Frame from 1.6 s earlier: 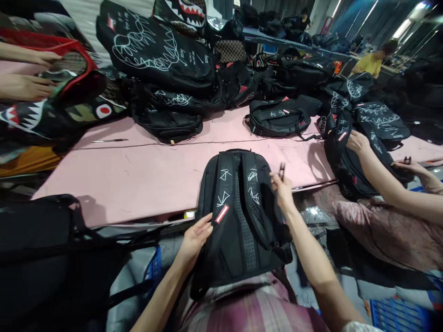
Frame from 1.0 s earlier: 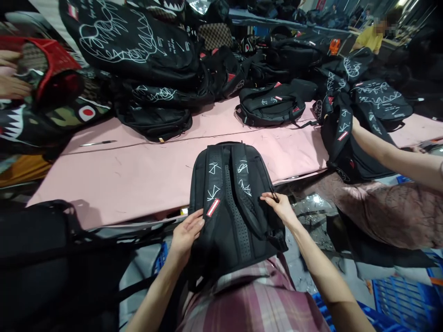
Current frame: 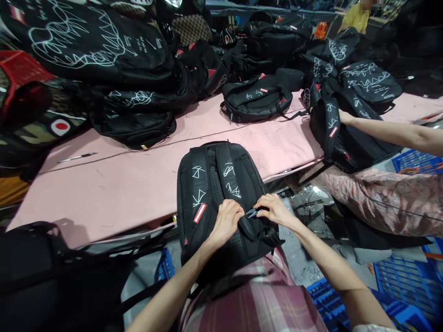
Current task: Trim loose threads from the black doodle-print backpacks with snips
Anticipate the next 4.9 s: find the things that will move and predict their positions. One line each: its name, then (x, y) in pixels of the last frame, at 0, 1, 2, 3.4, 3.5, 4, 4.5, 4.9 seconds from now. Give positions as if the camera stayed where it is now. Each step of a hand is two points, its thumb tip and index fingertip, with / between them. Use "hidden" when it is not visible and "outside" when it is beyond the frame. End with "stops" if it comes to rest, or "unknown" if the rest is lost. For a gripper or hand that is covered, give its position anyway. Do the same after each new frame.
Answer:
black doodle-print backpack: (223, 207) (223, 206) (224, 210) (228, 177) (228, 176) (230, 181) (236, 183) (240, 188)
small black thread snips: (253, 213) (253, 210) (274, 184) (268, 147) (270, 150) (275, 152) (282, 153) (293, 163)
left hand: (242, 211)/(242, 218) (238, 214)/(241, 218) (200, 189)/(210, 196) (238, 121)/(229, 126) (238, 121)/(229, 127) (236, 121)/(234, 123) (273, 169)/(268, 175) (279, 170)/(279, 167)
right hand: (255, 215)/(254, 209) (254, 211)/(252, 208) (262, 187)/(263, 182) (261, 147)/(255, 157) (263, 151)/(258, 159) (266, 152)/(261, 157) (272, 153)/(270, 156) (282, 161)/(281, 165)

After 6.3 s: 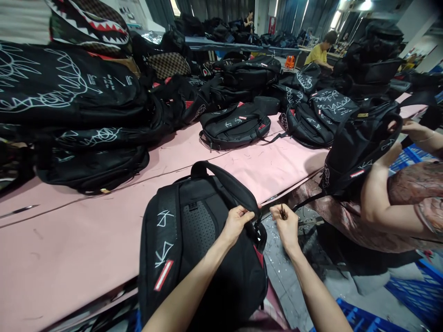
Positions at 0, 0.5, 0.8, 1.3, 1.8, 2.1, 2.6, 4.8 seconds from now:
black doodle-print backpack: (204, 245) (199, 263) (191, 270) (178, 243) (182, 250) (181, 255) (171, 276) (199, 277)
small black thread snips: (282, 212) (244, 234) (243, 219) (159, 161) (156, 170) (157, 169) (170, 170) (314, 309)
left hand: (256, 214)/(258, 208) (230, 265)/(234, 265) (123, 266)/(113, 243) (111, 219)/(108, 211) (73, 246)/(93, 254) (83, 287)/(99, 290) (61, 315)/(86, 311) unknown
right hand: (274, 207)/(274, 213) (233, 247)/(231, 231) (235, 224)/(235, 214) (143, 164)/(147, 166) (143, 181)/(164, 179) (146, 179)/(165, 179) (160, 175)/(160, 176) (306, 294)/(300, 282)

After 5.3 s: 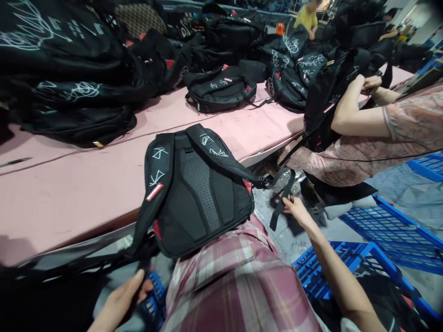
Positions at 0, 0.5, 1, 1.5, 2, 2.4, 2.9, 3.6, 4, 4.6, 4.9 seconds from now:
black doodle-print backpack: (197, 189) (204, 185) (215, 178) (213, 178) (218, 178) (212, 174) (209, 176) (207, 174) (203, 171) (202, 174) (201, 175)
small black thread snips: (289, 200) (257, 213) (223, 246) (273, 191) (265, 197) (258, 197) (256, 185) (202, 134) (198, 151) (179, 172) (173, 172)
left hand: (146, 274)/(152, 271) (177, 233)/(185, 242) (193, 224)/(204, 235) (184, 223)/(195, 221) unknown
right hand: (285, 200)/(279, 197) (251, 213)/(251, 214) (233, 240)/(223, 236) (266, 192)/(265, 189) (260, 195)/(258, 193) (255, 198)/(251, 195) (249, 185)/(247, 185) (202, 132)/(198, 133) (197, 155)/(196, 147) (180, 171)/(182, 173) (176, 172)/(179, 176)

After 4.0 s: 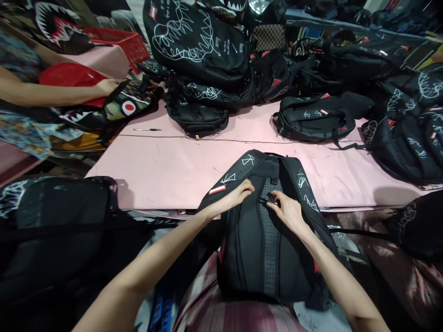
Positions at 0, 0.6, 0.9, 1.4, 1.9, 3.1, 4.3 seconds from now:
black doodle-print backpack: (269, 227) (267, 231) (266, 232) (265, 229) (270, 231) (269, 239) (274, 235)
small black thread snips: (271, 198) (248, 215) (243, 213) (268, 195) (289, 176) (294, 220) (291, 193)
left hand: (250, 190)/(254, 193) (235, 213)/(236, 217) (235, 212)/(237, 216) (233, 188)/(238, 187) (280, 175)/(277, 176) (267, 203)/(266, 204) (277, 195)/(277, 199)
right hand: (269, 202)/(271, 192) (249, 216)/(249, 215) (246, 215)/(246, 218) (264, 196)/(266, 192) (290, 173)/(293, 179) (298, 216)/(288, 216) (292, 196)/(292, 191)

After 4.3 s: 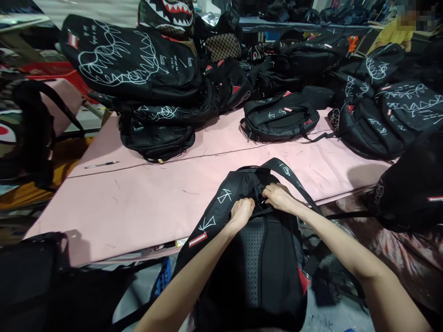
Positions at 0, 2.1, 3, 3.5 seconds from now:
black doodle-print backpack: (253, 251) (248, 264) (233, 258) (232, 256)
small black thread snips: (264, 199) (272, 240) (295, 227) (264, 256)
left hand: (251, 205)/(252, 209) (235, 275)/(251, 266) (205, 244)/(206, 229) (205, 250)/(209, 258)
right hand: (265, 202)/(265, 197) (271, 241)/(271, 240) (286, 238)/(284, 220) (258, 264)/(256, 257)

